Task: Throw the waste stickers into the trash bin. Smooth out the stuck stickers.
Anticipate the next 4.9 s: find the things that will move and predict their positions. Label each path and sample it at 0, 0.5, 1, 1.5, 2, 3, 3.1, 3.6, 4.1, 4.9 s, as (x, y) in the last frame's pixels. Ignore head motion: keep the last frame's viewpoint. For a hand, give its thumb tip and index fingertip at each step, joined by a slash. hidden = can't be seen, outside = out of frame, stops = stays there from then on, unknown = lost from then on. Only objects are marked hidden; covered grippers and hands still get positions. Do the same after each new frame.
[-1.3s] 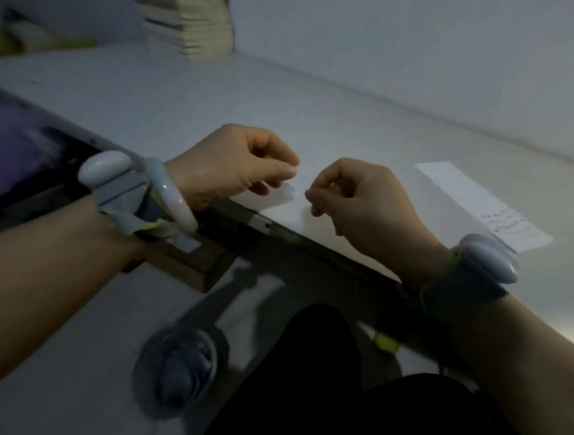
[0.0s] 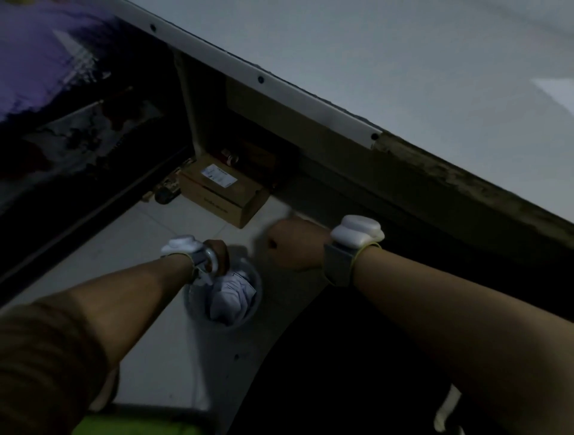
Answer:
white paper strip with small dark stickers: (561, 95) (561, 95) (561, 95) (561, 95) outside outside outside outside outside outside
right hand: (268, 241)/(270, 243) (271, 242)/(278, 243) (294, 217)/(308, 225) outside outside outside outside outside outside outside

